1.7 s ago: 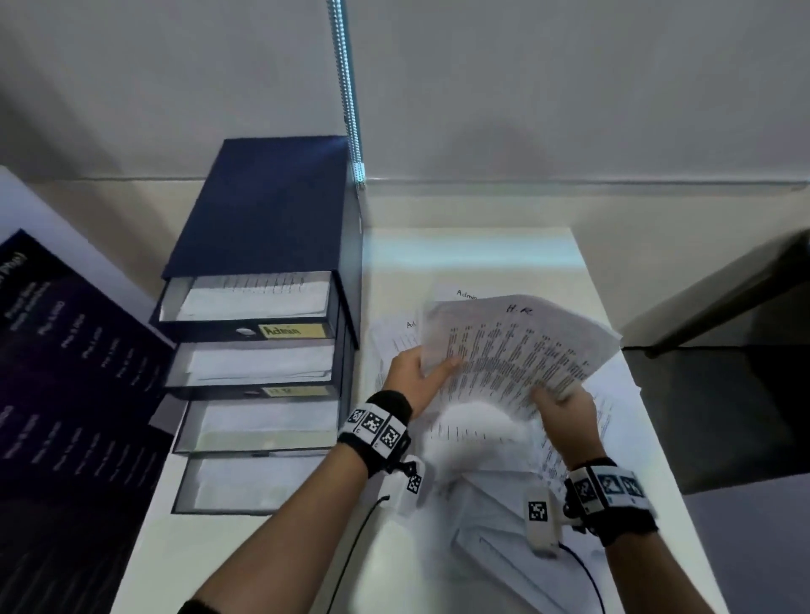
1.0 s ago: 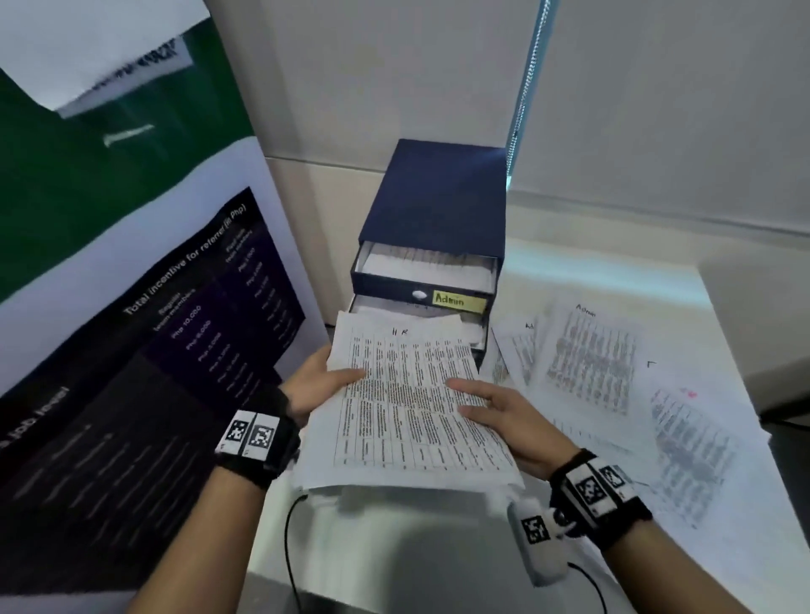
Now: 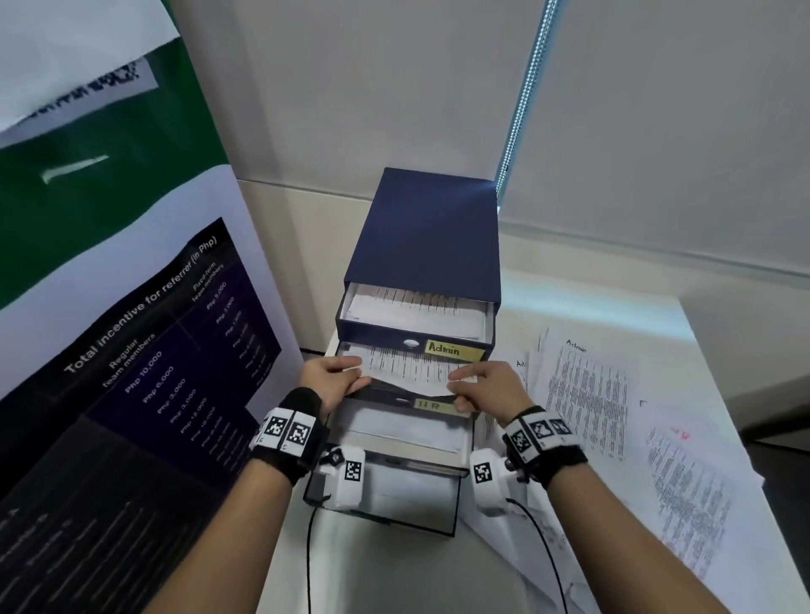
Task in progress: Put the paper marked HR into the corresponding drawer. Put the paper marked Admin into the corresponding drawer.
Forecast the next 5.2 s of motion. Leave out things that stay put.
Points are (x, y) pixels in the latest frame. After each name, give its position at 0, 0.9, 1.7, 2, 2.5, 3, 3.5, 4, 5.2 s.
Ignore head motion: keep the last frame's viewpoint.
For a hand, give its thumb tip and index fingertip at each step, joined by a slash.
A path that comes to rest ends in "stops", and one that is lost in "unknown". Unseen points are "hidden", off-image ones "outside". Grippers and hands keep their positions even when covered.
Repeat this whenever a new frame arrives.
bunch of printed papers marked Admin: (589, 399) (583, 418) (594, 451) (631, 476) (580, 465) (577, 461) (585, 435) (626, 407) (433, 407)
left hand: (360, 376)/(362, 367) (559, 433)/(551, 412) (535, 423)/(540, 411) (541, 415)/(537, 407) (551, 444)/(531, 428) (541, 445)/(531, 420) (575, 415)/(522, 403) (609, 406)/(564, 362) (371, 364)/(347, 346)
right hand: (452, 389)/(454, 385) (578, 458)/(578, 468) (630, 464)/(632, 468) (672, 497)/(680, 504) (613, 486)/(645, 462) (633, 474)/(627, 438) (635, 425)/(649, 401) (694, 442)/(697, 416) (498, 418)/(480, 386)

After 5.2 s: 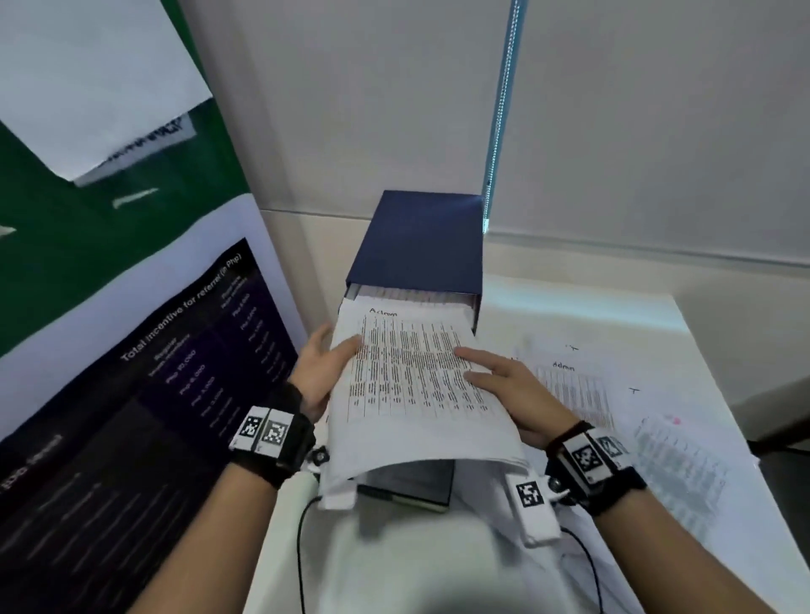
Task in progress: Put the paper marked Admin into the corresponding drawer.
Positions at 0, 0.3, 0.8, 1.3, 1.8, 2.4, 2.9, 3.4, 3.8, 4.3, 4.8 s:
bunch of printed papers marked Admin: (418, 377) (402, 333) (405, 308) (424, 313) (412, 309) (412, 309) (412, 309) (412, 309) (412, 309) (412, 309) hidden
printed paper marked Admin: (576, 396) hidden hidden hidden (566, 418) (562, 416) (583, 426) (625, 448) (570, 425) (562, 357) (412, 347)
left hand: (361, 337)/(344, 328) (349, 349)/(346, 333) (363, 306)/(364, 308) (388, 299)/(375, 306) (552, 379)/(559, 373) (531, 416)/(526, 412) (550, 415)/(552, 407) (540, 414)/(531, 416) (569, 407)/(512, 368) (527, 338)/(493, 304) (358, 331)/(360, 327)
right hand: (467, 376)/(453, 353) (450, 331)/(445, 321) (451, 323)/(451, 316) (485, 297)/(483, 303) (584, 468)/(617, 440) (595, 469)/(573, 443) (616, 449)/(627, 444) (680, 469)/(680, 470) (627, 439)/(623, 436) (617, 358)/(645, 312) (464, 351)/(452, 338)

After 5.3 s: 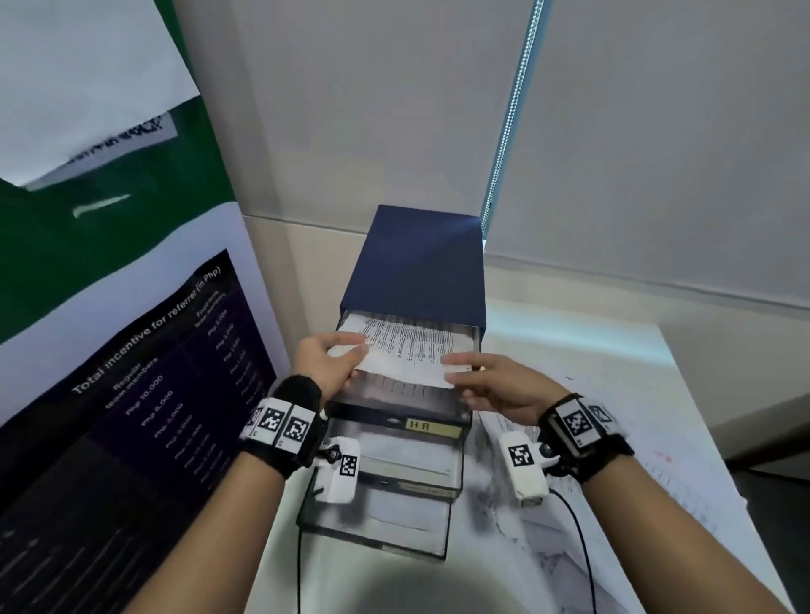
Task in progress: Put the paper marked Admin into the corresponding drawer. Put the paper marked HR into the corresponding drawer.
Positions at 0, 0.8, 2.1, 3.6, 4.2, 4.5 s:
printed papers marked HR in red: hidden (561, 445) (563, 490) (678, 433) (679, 447) (585, 432)
left hand: (366, 347)/(362, 339) (466, 332)/(466, 331) (539, 487)/(533, 483) (671, 430)/(610, 391) (645, 427)/(628, 440) (572, 385)/(552, 371)
right hand: (451, 379)/(444, 365) (586, 457)/(605, 451) (602, 483)/(606, 497) (750, 434)/(746, 426) (701, 477)/(707, 486) (666, 429)/(693, 394)

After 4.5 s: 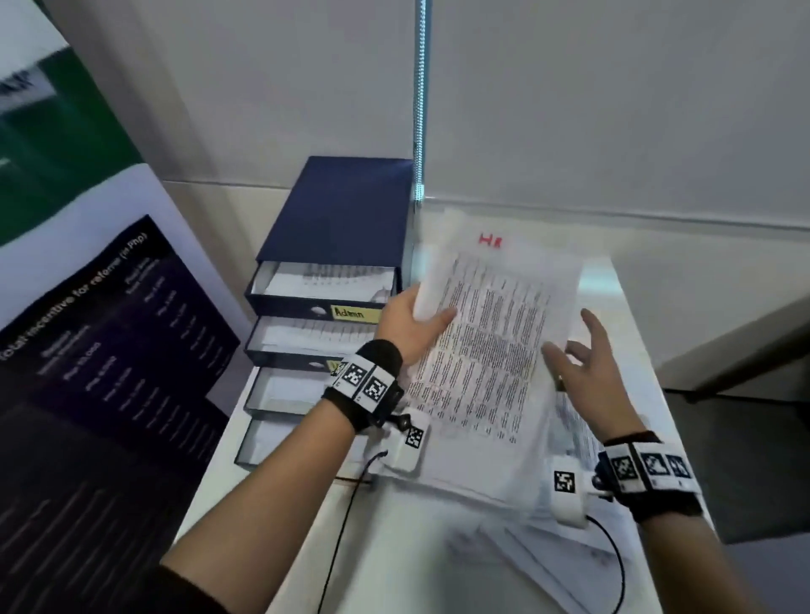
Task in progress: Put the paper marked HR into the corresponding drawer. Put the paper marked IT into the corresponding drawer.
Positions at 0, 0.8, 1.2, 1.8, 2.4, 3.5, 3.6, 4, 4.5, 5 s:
printed papers marked HR in red: (481, 354) (307, 380) (308, 348) (334, 344) (323, 340) stops
bunch of printed papers marked IT: (481, 349) (481, 349) (481, 349) (481, 349) (484, 385) (482, 376) (484, 375) (489, 380) (501, 405) (513, 418)
left hand: (455, 309)/(443, 298) (225, 413)/(219, 385) (246, 358)/(252, 355) (297, 342)/(287, 343) (463, 411)/(461, 396) (455, 352)/(445, 361) (463, 364)/(453, 370) (466, 378)/(457, 366) (471, 369)/(457, 378) (442, 367)/(440, 381)
right hand: (546, 342)/(579, 308) (359, 366)/(354, 348) (351, 375)/(351, 368) (377, 323)/(377, 332) (502, 426)/(539, 422) (528, 390)/(534, 377) (530, 393)/(542, 356) (525, 412)/(539, 374) (525, 411)/(533, 418) (537, 426)/(547, 436)

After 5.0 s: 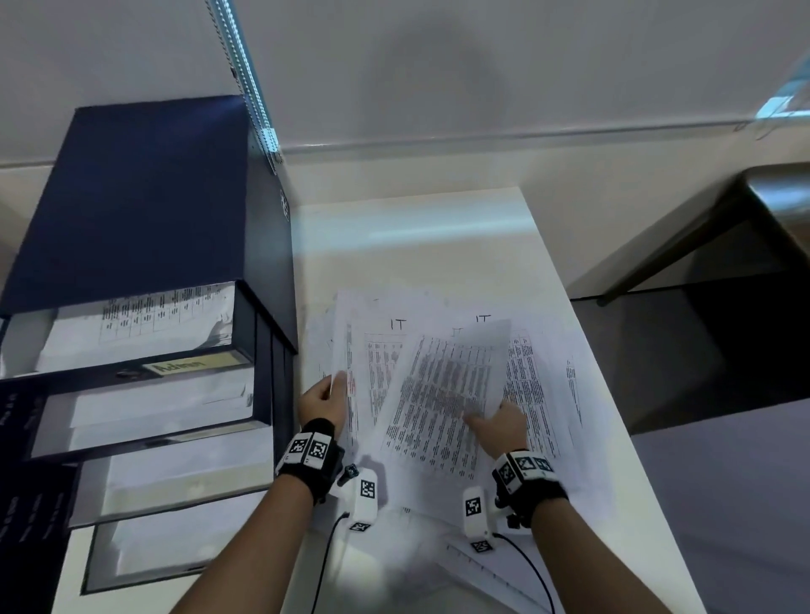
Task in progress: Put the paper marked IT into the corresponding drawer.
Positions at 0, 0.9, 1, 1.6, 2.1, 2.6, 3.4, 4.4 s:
bunch of printed papers marked IT: (440, 405) (409, 357) (408, 381) (366, 425) outside outside outside (193, 542)
left hand: (346, 377)/(347, 394) (366, 372)/(347, 351) (375, 394)/(358, 369) (300, 415)/(290, 386) (8, 594)/(10, 523) outside outside/(89, 581) (154, 543)/(153, 549)
right hand: (466, 414)/(478, 421) (442, 373)/(454, 343) (439, 399)/(453, 367) (429, 419)/(439, 391) outside outside (234, 579)/(232, 548) (253, 540)/(265, 542)

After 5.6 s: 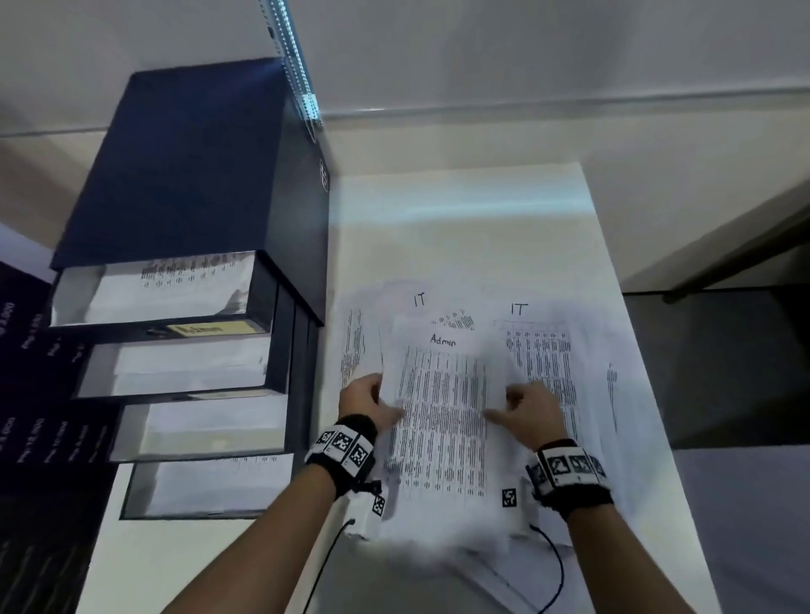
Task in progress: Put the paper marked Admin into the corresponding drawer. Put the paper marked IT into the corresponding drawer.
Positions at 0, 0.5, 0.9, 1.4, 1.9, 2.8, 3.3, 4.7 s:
printed paper marked Admin: (440, 420) (428, 371) (356, 386) (158, 436) (91, 358) (183, 287) (173, 287) (173, 287)
printed paper marked IT: (418, 308) hidden hidden hidden hidden hidden (458, 381) (428, 397)
left hand: (404, 410)/(389, 404) (399, 355)/(368, 349) (283, 357)/(250, 315) outside/(33, 398) outside (133, 289)/(134, 315) (363, 308)/(375, 297) (401, 366)/(375, 352)
right hand: (483, 415)/(505, 417) (485, 372)/(516, 385) (450, 378)/(462, 320) (211, 400)/(198, 374) (166, 352)/(160, 345) (198, 266)/(210, 273) (476, 388)/(514, 369) (520, 371)/(552, 347)

